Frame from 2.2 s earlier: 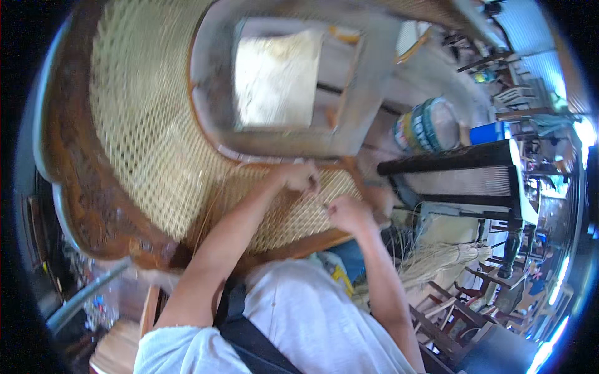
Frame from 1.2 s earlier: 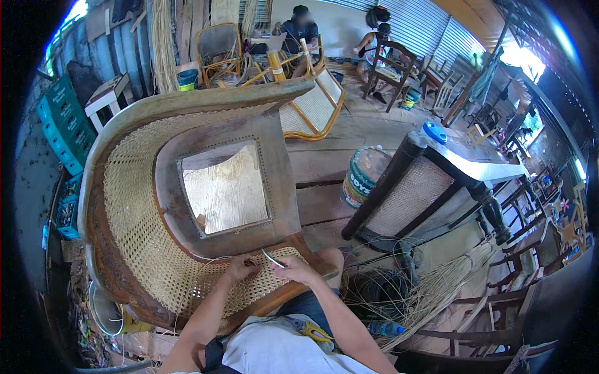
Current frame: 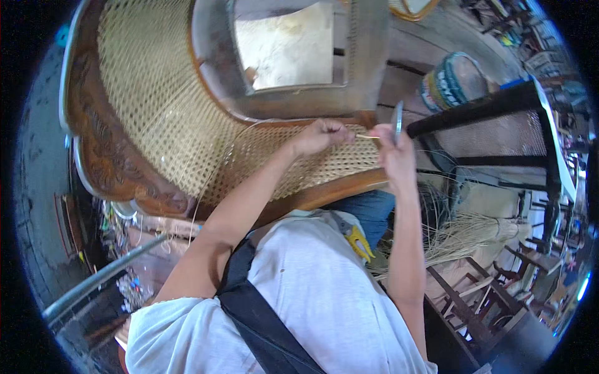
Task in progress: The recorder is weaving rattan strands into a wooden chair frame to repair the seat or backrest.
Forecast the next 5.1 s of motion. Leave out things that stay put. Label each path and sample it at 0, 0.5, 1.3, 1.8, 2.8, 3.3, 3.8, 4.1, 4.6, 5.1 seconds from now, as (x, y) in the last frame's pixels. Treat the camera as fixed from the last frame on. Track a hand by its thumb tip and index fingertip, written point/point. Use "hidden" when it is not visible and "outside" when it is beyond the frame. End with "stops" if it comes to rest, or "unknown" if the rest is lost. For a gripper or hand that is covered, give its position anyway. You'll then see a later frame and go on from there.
curved metal weaving tool: (398, 122) (349, 164) (362, 156) (394, 157) (354, 169) (349, 153) (393, 143) (365, 175) (361, 172) (370, 174)
thin rattan strand: (367, 137) (342, 158) (337, 153) (366, 171) (347, 163) (356, 164) (365, 165) (352, 160) (350, 164) (356, 171)
left hand: (347, 138)/(349, 144) (330, 146)/(334, 146) (336, 150)/(337, 149) (341, 160)/(343, 156) (341, 156)/(344, 157) (341, 159)/(343, 159) (364, 161)/(366, 161) (352, 152)/(352, 154) (351, 153)/(350, 155) (348, 159)/(352, 158)
right hand: (382, 130)/(378, 135) (351, 161)/(358, 162) (354, 164)/(365, 167) (384, 178)/(387, 174) (360, 172)/(365, 173) (351, 163)/(360, 161) (384, 164)/(386, 158) (377, 175)/(377, 172) (366, 174)/(369, 175) (372, 180)/(379, 178)

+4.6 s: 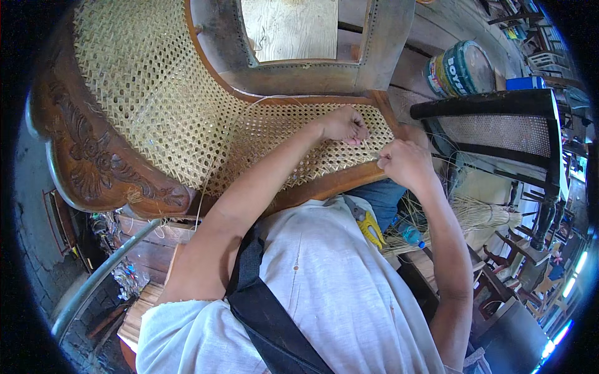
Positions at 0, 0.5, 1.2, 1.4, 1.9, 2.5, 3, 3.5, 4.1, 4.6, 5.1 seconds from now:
curved metal weaving tool: (380, 157) (390, 160) (412, 141) (386, 125) (378, 139) (378, 140) (380, 139) (380, 134) (378, 132) (379, 137) (374, 137)
yellow-handled snips: (367, 223) (367, 223) (367, 223) (367, 223) (389, 211) (396, 202) (400, 191) (403, 207) (398, 212) (396, 213) (393, 214)
thin rattan strand: (366, 146) (372, 154) (389, 160) (396, 162) (398, 168) (398, 165) (388, 158) hidden hidden hidden hidden
left hand: (368, 134)/(365, 137) (364, 141)/(368, 140) (411, 138)/(414, 153) (398, 106)/(405, 125) (381, 158)/(376, 152) (379, 158)/(372, 155) (385, 159)/(377, 158) (380, 156)/(373, 153) (374, 154)/(369, 151) (377, 155)/(369, 154) (373, 152)/(370, 151)
right hand: (386, 159)/(387, 160) (393, 167)/(399, 164) (407, 157)/(418, 144) (383, 194)/(398, 169) (380, 216)/(375, 204) (388, 202)/(383, 189) (387, 186)/(389, 186) (392, 196)/(389, 193) (388, 202)/(383, 199) (386, 205)/(381, 201) (384, 207)/(379, 203)

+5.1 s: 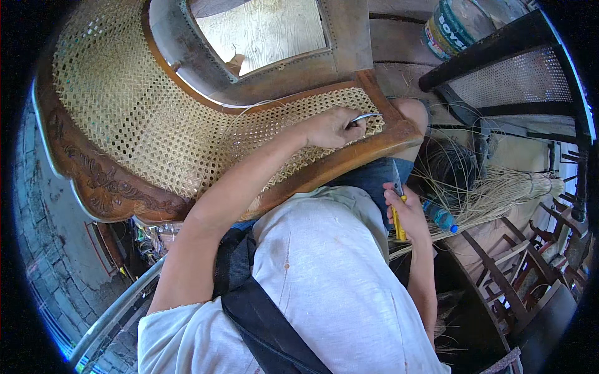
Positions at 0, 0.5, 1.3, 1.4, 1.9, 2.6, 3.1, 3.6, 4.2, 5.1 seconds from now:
curved metal weaving tool: (358, 119) (365, 118) (352, 113) (355, 114) (356, 115) (257, 85) (287, 98) (283, 97) (306, 87) (364, 118)
yellow-handled snips: (398, 199) (400, 200) (395, 199) (392, 202) (371, 212) (393, 141) (310, 84) (345, 83) (384, 104) (408, 134)
carved wooden chair with cane weave: (203, 102) (203, 102) (203, 102) (203, 102) (203, 102) (204, 111) (227, 119) (227, 119) (215, 113) (216, 110)
left hand: (360, 135)/(359, 134) (361, 135)/(357, 134) (367, 136)/(358, 134) (367, 137)/(356, 135) (366, 137)/(350, 133) (266, 91)/(261, 98) (289, 101)/(286, 102) (291, 104)/(284, 104) (315, 96)/(311, 95) (367, 140)/(353, 134)
right hand: (387, 193)/(385, 189) (388, 193)/(386, 190) (381, 195)/(381, 190) (378, 199)/(378, 193) (366, 218)/(369, 204) (391, 134)/(388, 125) (313, 80)/(312, 84) (349, 71)/(347, 73) (392, 91)/(386, 91) (414, 118)/(407, 118)

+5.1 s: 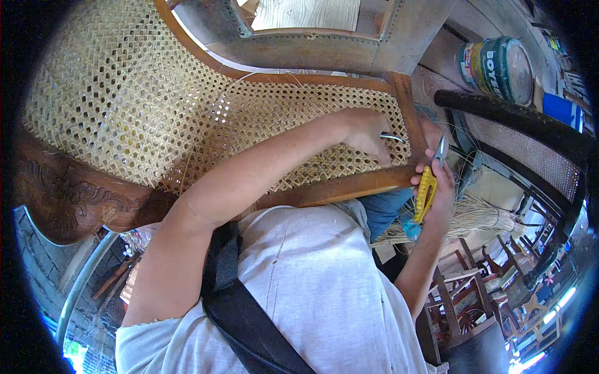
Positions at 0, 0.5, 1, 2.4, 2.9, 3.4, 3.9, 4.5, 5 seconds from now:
curved metal weaving tool: (390, 137) (374, 113) (379, 131) (377, 127) (376, 160) (380, 142) (387, 160) (387, 137) (403, 147)
yellow-handled snips: (431, 180) (432, 180) (433, 180) (431, 180) (431, 180) (396, 230) (387, 214) (410, 211) (398, 217)
left hand: (386, 163)/(371, 147) (380, 135)/(370, 135) (381, 147)/(380, 146) (384, 156)/(385, 155) (369, 166)/(387, 172) (376, 163)/(384, 158) (384, 171)/(387, 163) (386, 165)/(380, 158) (377, 164)/(375, 158)
right hand: (439, 159)/(429, 151) (441, 160)/(430, 153) (442, 161)/(431, 153) (440, 160)/(430, 150) (439, 161)/(430, 151) (397, 212)/(388, 203) (386, 199)/(375, 198) (414, 193)/(407, 190) (406, 202)/(397, 197)

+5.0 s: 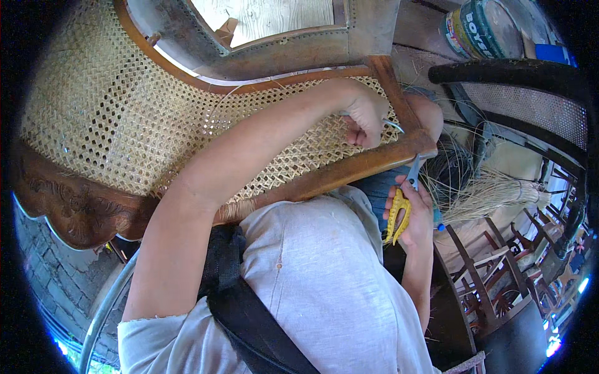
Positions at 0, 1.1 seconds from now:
curved metal weaving tool: (391, 124) (366, 111)

